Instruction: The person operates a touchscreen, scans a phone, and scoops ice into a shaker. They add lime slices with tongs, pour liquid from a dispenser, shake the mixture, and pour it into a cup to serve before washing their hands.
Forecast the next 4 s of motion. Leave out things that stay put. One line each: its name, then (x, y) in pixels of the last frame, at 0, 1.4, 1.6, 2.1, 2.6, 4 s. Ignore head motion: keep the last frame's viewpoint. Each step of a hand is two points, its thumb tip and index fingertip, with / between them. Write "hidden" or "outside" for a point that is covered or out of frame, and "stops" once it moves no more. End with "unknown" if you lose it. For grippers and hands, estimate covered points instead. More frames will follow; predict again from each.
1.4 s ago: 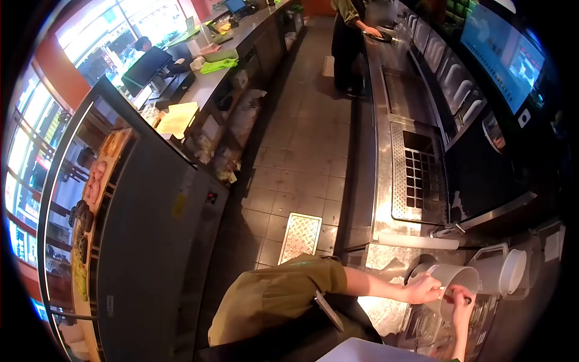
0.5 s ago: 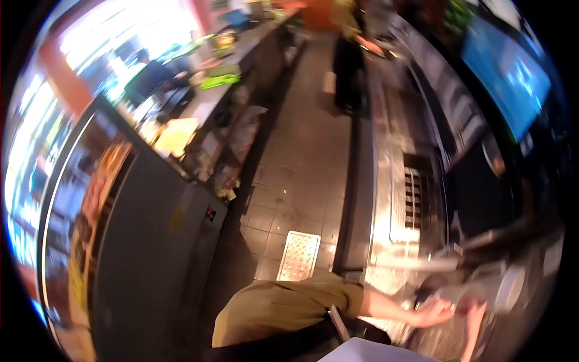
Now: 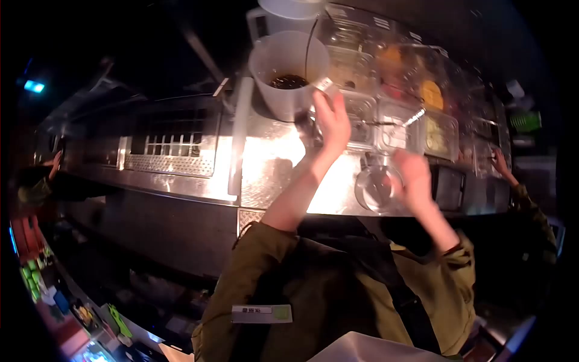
left hand: (338, 93)/(329, 89) (182, 299)/(179, 298) (155, 299)/(145, 298) (99, 305)/(96, 303) (110, 331)/(110, 330) outside
right hand: (387, 179)/(396, 157) (120, 264)/(120, 262) (136, 254)/(136, 256) (106, 275)/(106, 275) (109, 343)/(110, 345) outside

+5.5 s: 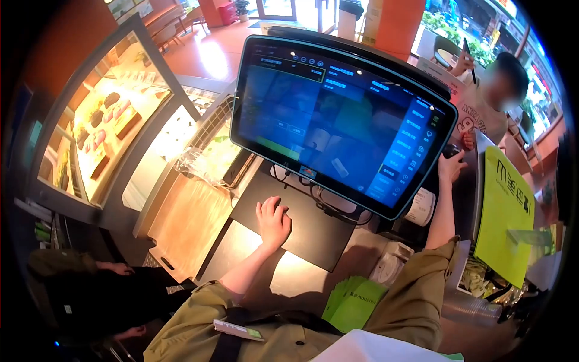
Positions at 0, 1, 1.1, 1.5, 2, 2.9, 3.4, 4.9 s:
left hand: (284, 215)/(286, 210) (285, 214)/(285, 209) (284, 214)/(284, 210) (287, 215)/(288, 209) (296, 218)/(291, 201) (293, 219)/(293, 215) (293, 218)/(292, 213) (286, 219)/(290, 209)
right hand: (440, 148)/(463, 149) (290, 188)/(288, 178) (288, 184)/(286, 173) (288, 162)/(289, 142) (261, 164)/(269, 136) (246, 172)/(264, 142) (245, 174)/(269, 143) (253, 184)/(279, 154)

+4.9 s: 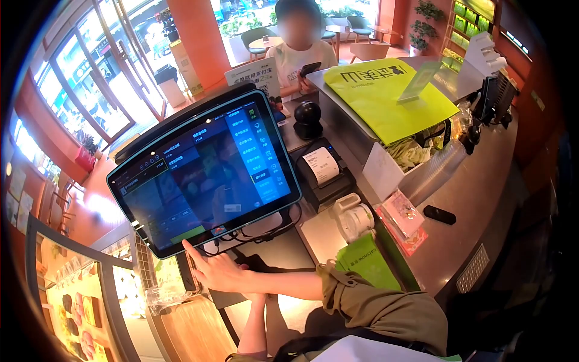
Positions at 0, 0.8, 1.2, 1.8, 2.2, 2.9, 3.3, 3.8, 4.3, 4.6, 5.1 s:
left hand: (247, 271)/(243, 263) (249, 266)/(236, 259) (247, 266)/(235, 261) (247, 269)/(235, 264) (245, 268)/(241, 265) (250, 270)/(243, 264) (250, 270)/(245, 265) (247, 270)/(244, 267) outside outside unknown
right hand: (196, 271)/(188, 237) (193, 268)/(187, 235) (181, 258)/(169, 227) (209, 262)/(195, 236) (226, 253)/(220, 225) (200, 252)/(189, 228) (203, 236)/(197, 213) (236, 293)/(230, 280) outside outside unknown

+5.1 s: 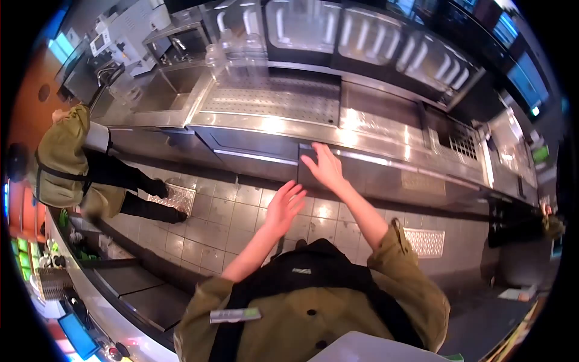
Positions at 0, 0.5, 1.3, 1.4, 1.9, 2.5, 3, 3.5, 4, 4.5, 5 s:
clear plastic shaker cup: (256, 60) (247, 43) (292, 166) (303, 188) (346, 150) (329, 162) (337, 164) (348, 94) (379, 63) (411, 91) (519, 179)
metal ice scoop: hidden hidden hidden hidden hidden (370, 114) (374, 109) (378, 102) (405, 83) hidden hidden
left hand: (285, 188)/(293, 182) (257, 120)/(258, 120) (262, 174)/(256, 176) (276, 197)/(268, 199) (349, 156)/(321, 173) (333, 164)/(309, 176) (352, 167)/(325, 172) (351, 117)/(349, 94) (372, 98)/(363, 67) (403, 123)/(376, 86) (499, 193)/(498, 157)
right hand: (304, 159)/(315, 145) (240, 46)/(255, 31) (386, 132)/(379, 119) (384, 119)/(376, 107) (339, 144)/(338, 147) (379, 117)/(382, 105) (356, 130)/(356, 129) (391, 97)/(390, 100) (423, 75)/(421, 79) (359, 130)/(356, 131) (495, 205)/(494, 203)

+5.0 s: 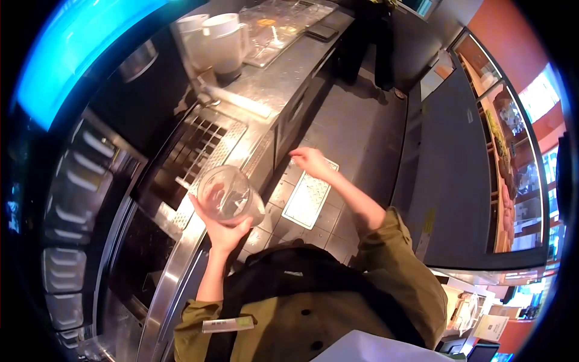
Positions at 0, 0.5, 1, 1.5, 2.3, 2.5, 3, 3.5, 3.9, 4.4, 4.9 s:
clear plastic shaker cup: (230, 198) (303, 63) (292, 29) (298, 15) stops
clear plastic container lid: hidden (301, 7) (293, 13) (281, 7) stops
metal tongs: hidden hidden hidden (288, 30) (285, 23) (284, 27) (285, 25) (289, 20) (286, 18) (291, 26) (289, 18)
left hand: (252, 220)/(187, 189) (316, 74)/(283, 58) (303, 31)/(274, 28) (309, 15)/(288, 15) (309, 18)/(288, 14) stops
right hand: (293, 159)/(291, 153) (333, 57)/(334, 54) (290, 25)/(288, 25) (277, 15)/(275, 14) (291, 13)/(290, 15) (290, 16)/(289, 17) (290, 15)/(288, 16) (296, 10)/(293, 11) (294, 7)/(291, 9) (297, 17)/(293, 17) (298, 7)/(294, 8)

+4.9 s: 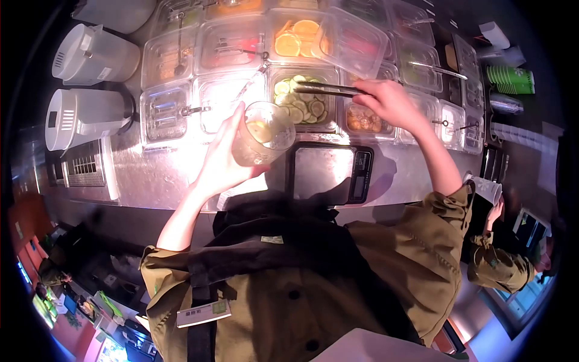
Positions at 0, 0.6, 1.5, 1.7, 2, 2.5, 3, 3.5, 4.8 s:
clear plastic shaker cup: (262, 134) (256, 135) (163, 215) (116, 237) (80, 235) (78, 199) (58, 207) (69, 207) (68, 206)
clear plastic container lid: (355, 43) (355, 43) (343, 50) (324, 89) hidden hidden hidden hidden hidden
metal tongs: (327, 89) (338, 81) (321, 104) hidden hidden hidden hidden hidden hidden
lime slice: (259, 132) (253, 132) (170, 195) (141, 221) (99, 226) (76, 211) hidden hidden hidden
lime slice: (299, 84) (298, 77) (169, 190) (119, 210) (88, 223) (73, 202) hidden hidden hidden
long white plastic muddler: (109, 167) (109, 167) (109, 167) (109, 167) (109, 167) (67, 181) (44, 226) (42, 231) (46, 224)
left hand: (263, 168)/(241, 101) (257, 167)/(235, 105) (196, 223)/(139, 216) (136, 235)/(100, 252) (88, 234)/(70, 248) (89, 212)/(68, 192) (67, 220)/(46, 186) (73, 211)/(65, 198) (70, 208)/(63, 196)
right hand: (360, 99)/(357, 88) (365, 89)/(361, 83) (348, 50)/(345, 39) (335, 91)/(328, 81) (130, 165)/(118, 157) (63, 196)/(59, 191) unknown

